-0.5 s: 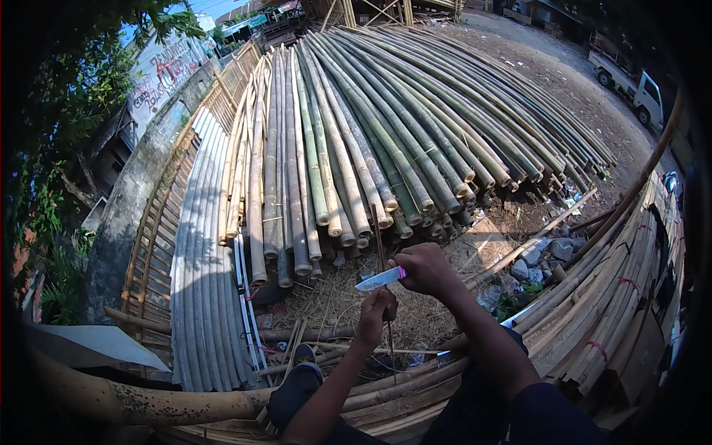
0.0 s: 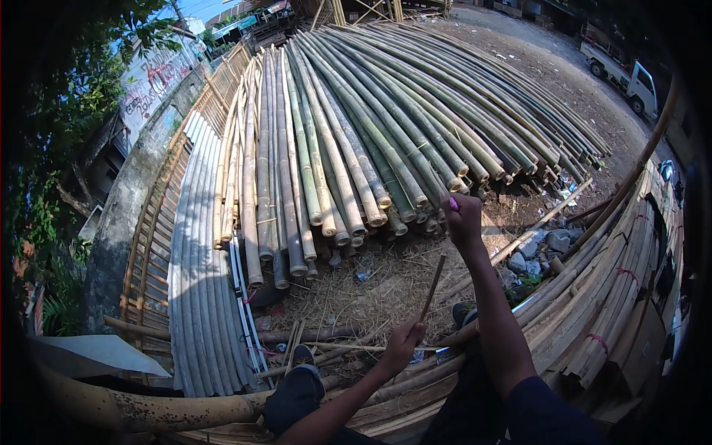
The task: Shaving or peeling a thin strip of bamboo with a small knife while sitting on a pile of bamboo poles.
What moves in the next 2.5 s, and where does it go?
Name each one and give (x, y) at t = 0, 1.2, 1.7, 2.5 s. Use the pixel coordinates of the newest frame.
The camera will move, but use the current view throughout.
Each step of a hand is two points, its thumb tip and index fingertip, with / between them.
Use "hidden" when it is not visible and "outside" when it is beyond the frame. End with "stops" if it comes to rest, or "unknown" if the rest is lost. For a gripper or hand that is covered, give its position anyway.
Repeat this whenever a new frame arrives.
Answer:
small knife with pink handle: (453, 204) (369, 296) (429, 225) (387, 291)
thin bamboo strip: (423, 316) (370, 321) (371, 307) (377, 321)
left hand: (418, 319)/(418, 331) (372, 290)/(373, 301) (362, 285)/(370, 303) (379, 291)/(381, 311)
right hand: (436, 194)/(445, 206) (381, 273)/(389, 271) (430, 223)/(438, 226) (381, 262)/(397, 266)

